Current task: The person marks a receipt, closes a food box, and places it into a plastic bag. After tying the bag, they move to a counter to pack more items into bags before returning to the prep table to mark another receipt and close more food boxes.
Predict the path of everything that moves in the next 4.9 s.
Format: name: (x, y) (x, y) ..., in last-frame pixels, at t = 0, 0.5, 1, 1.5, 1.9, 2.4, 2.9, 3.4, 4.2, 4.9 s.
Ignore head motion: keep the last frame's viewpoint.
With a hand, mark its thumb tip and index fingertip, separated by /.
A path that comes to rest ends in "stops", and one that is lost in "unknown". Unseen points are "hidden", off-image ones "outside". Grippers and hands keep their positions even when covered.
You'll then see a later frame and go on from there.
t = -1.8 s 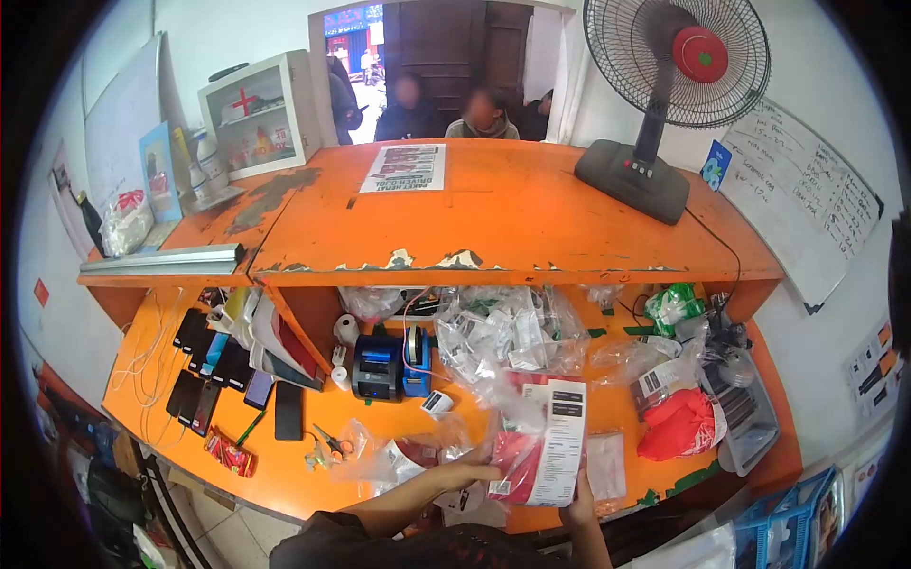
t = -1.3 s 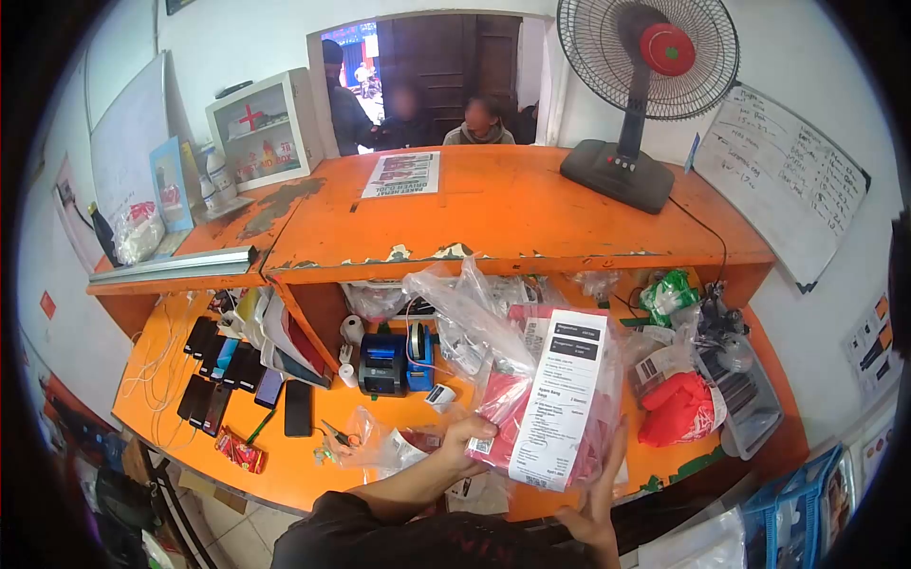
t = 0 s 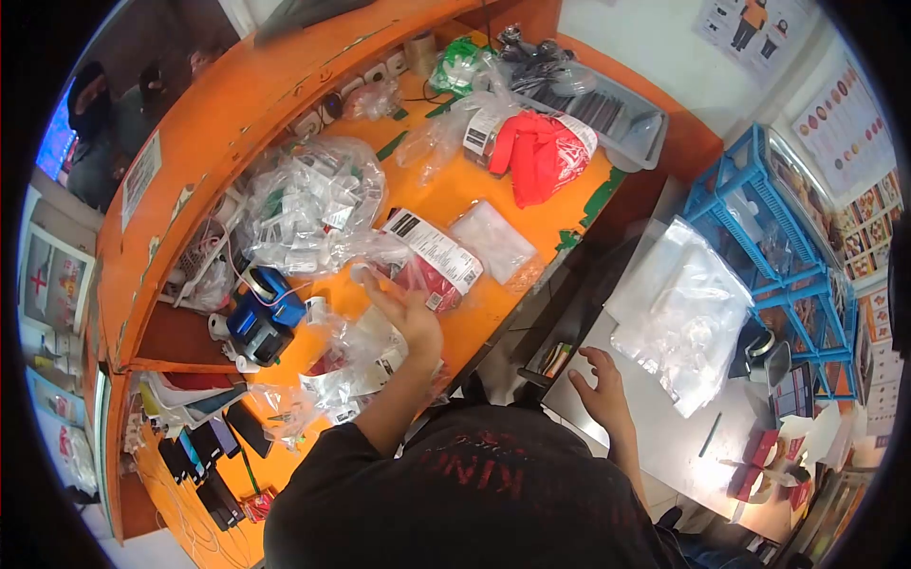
left hand: (420, 293)/(371, 270) (505, 311)/(510, 307) (635, 384)/(630, 351) (636, 388)/(633, 367) (635, 382)/(629, 360) (310, 360)/(319, 353) (158, 265)/(145, 255) (156, 263)/(147, 249) (153, 265)/(144, 251) (153, 273)/(141, 258)
right hand: (571, 373)/(582, 351) (590, 388)/(593, 402) (733, 428)/(751, 432) (750, 399)/(762, 405) (762, 355)/(779, 354) (545, 319)/(555, 296) (503, 294)/(507, 289) (509, 288)/(510, 285) (508, 136)/(523, 121) (445, 143)/(446, 127)

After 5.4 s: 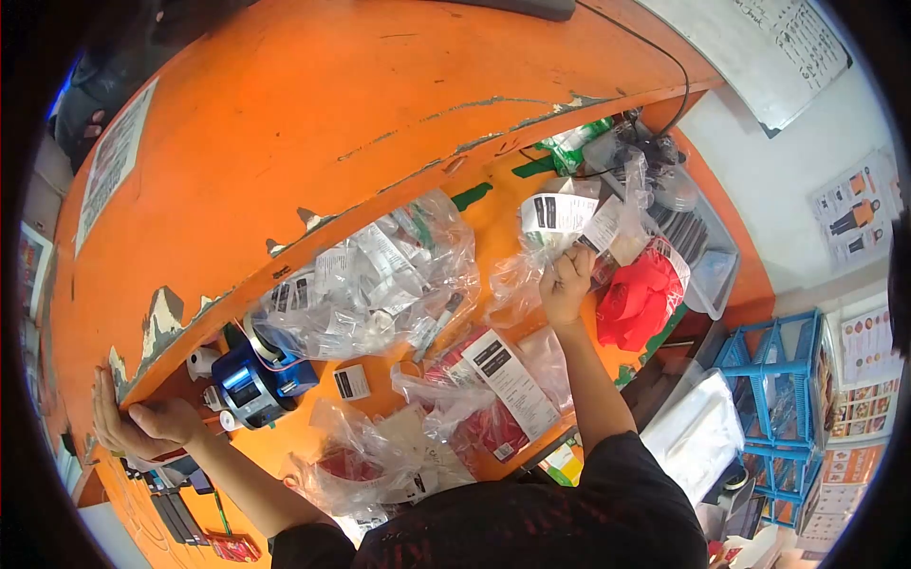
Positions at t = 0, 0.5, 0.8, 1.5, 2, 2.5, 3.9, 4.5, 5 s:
red food box in a clear bag with receipt: (492, 397) (492, 397) (492, 397) (492, 397) (492, 397) (492, 397) (595, 417) (653, 316) (652, 339)
red plastic bag with a packed order: (641, 296) (641, 296) (641, 296) (645, 297) (655, 315) (654, 317) (638, 286) stops
small clear bag with a pale item and receipt: (555, 225) (546, 229) (546, 221) (542, 182) stops
left hand: (122, 410)/(99, 369) (125, 413)/(99, 372) (124, 412)/(99, 371) (123, 407)/(99, 368) (132, 417)/(103, 376) (131, 410)/(102, 365) (133, 397)/(107, 374) (241, 522)/(236, 514) (388, 506)/(344, 464)
right hand: (553, 264)/(555, 265) (550, 269)/(556, 279) (548, 261)/(555, 270) (640, 272)/(670, 268) (645, 330)/(665, 305) (640, 315)/(662, 293) (687, 389)/(673, 395) (675, 267)/(680, 264) (671, 328)/(698, 319)

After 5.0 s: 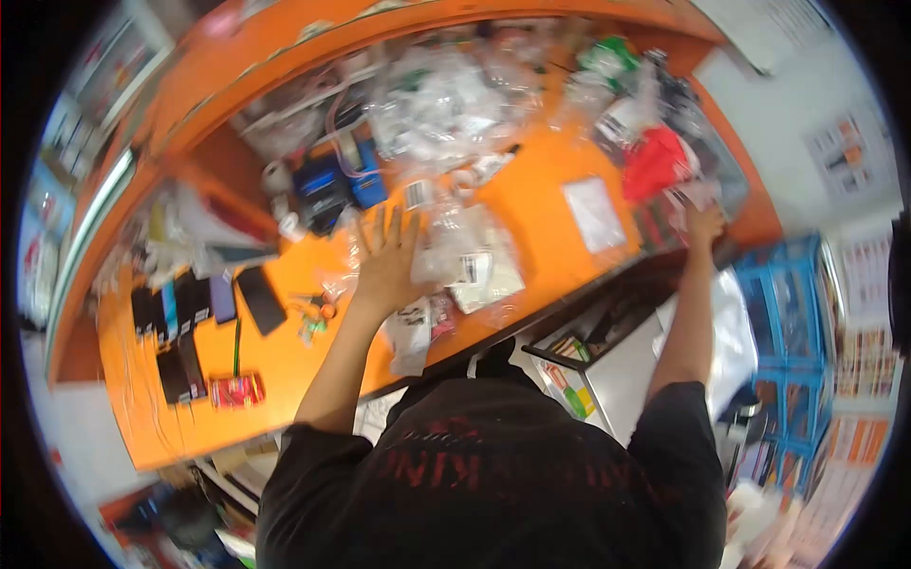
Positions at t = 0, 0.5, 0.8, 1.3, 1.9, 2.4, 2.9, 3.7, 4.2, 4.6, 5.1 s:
bunch of clear bags with food boxes and receipts: (448, 277) (423, 283) (460, 321) (458, 289) (479, 348) (590, 561) outside outside outside outside hidden
left hand: (440, 283)/(416, 216) (397, 275)/(391, 270) (491, 273)/(485, 268) (429, 263)/(420, 274) (538, 309)/(529, 317) outside (582, 482)/(575, 487) (598, 559)/(598, 550) outside outside (487, 562)/(483, 554)
right hand: (686, 200)/(709, 200) (672, 334)/(688, 326) (636, 471)/(649, 469) (572, 490)/(586, 484) (470, 390)/(500, 355) (578, 568)/(607, 558) outside outside outside outside outside

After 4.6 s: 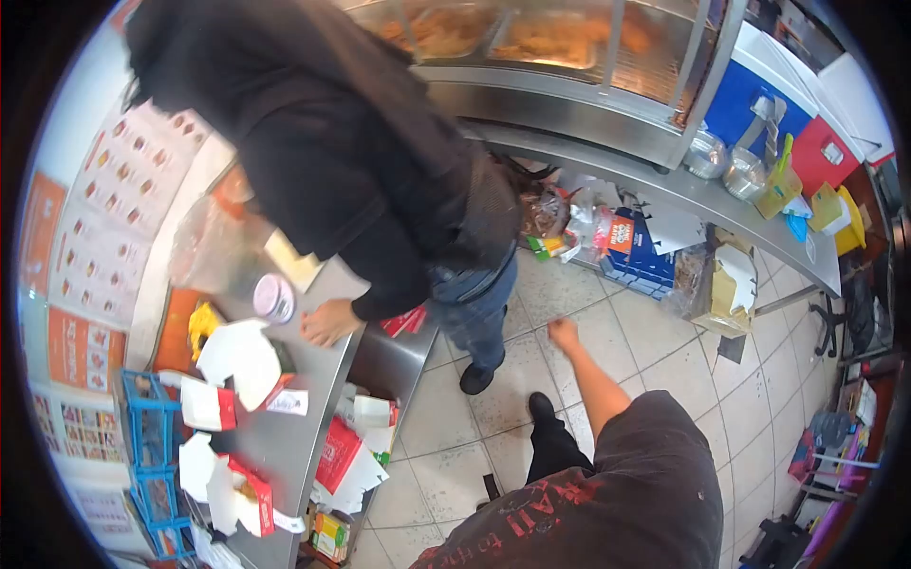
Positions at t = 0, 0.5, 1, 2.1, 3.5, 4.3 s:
blue pen: (253, 561) (253, 561) (253, 561) (248, 559) (235, 546) (242, 565)
long white order receipt: (288, 522) (288, 522) (284, 517) outside stops
open red box of rice and fried chicken: (248, 496) (248, 496) (248, 496) (248, 496) (231, 528) (229, 524)
left hand: (437, 518)/(441, 519) outside outside outside outside outside/(239, 567)
right hand: (548, 319)/(549, 328) (459, 530)/(460, 521) (279, 514)/(273, 504) outside (230, 552)/(225, 547) (231, 568)/(227, 561)

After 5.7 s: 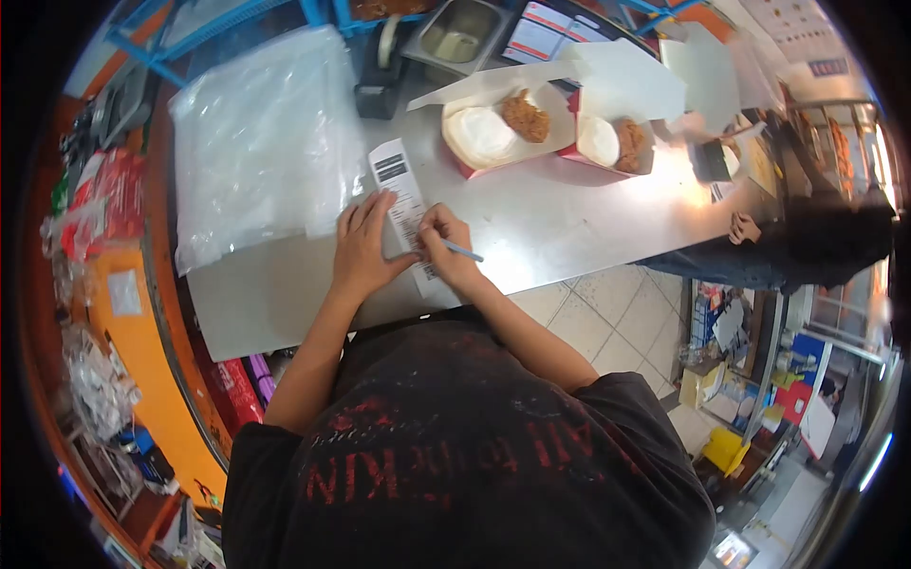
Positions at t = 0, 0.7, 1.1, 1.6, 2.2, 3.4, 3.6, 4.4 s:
blue pen: (458, 249) (643, 178) (643, 152) (639, 144) (669, 202) (479, 223) stops
long white order receipt: (408, 213) (415, 219) (433, 213) (430, 193) (434, 180) (424, 199) stops
open red box of rice and fried chicken: (612, 144) (609, 140) (577, 136) (573, 136) (608, 222) (568, 189) stops
left hand: (413, 256)/(394, 197) (417, 256)/(396, 196) (442, 246)/(414, 182) (447, 172)/(406, 162) (461, 168)/(439, 165) (435, 239)/(426, 189) stops
right hand: (424, 226)/(426, 231) (642, 173)/(650, 162) (645, 147)/(641, 136) (644, 142)/(637, 132) (666, 200)/(661, 191) (444, 211)/(448, 210) (441, 218)/(448, 218) (448, 214)/(457, 220)

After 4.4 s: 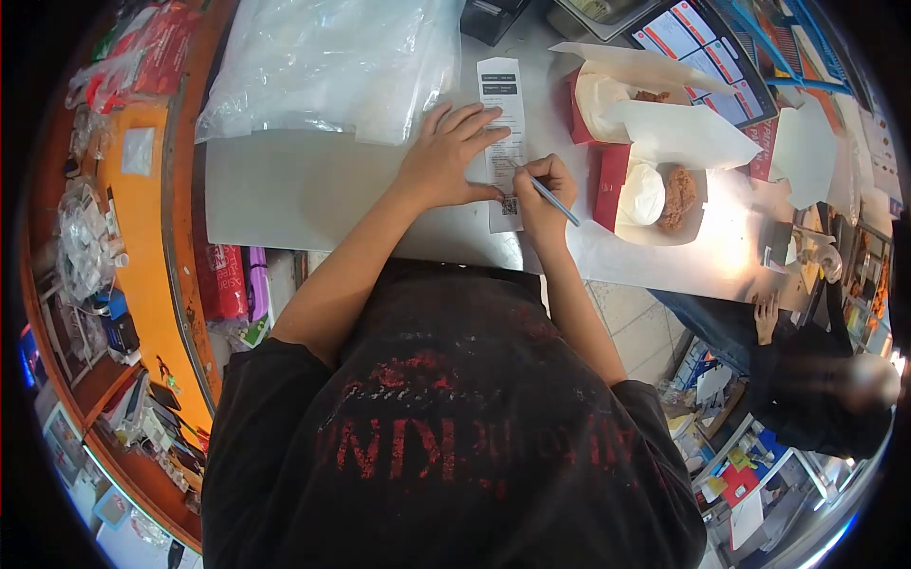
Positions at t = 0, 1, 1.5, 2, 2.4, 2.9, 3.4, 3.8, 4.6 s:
blue pen: (551, 199) (585, 221) (545, 204) (537, 209) (536, 211) (539, 216) (706, 146) (689, 238) (554, 207)
right hand: (522, 169)/(530, 179) (575, 189)/(636, 171) (517, 176)/(524, 177) (514, 180)/(523, 189) (520, 180)/(527, 192) (526, 183)/(532, 192) (709, 164)/(727, 120) (693, 228)/(711, 208) (518, 182)/(523, 188)

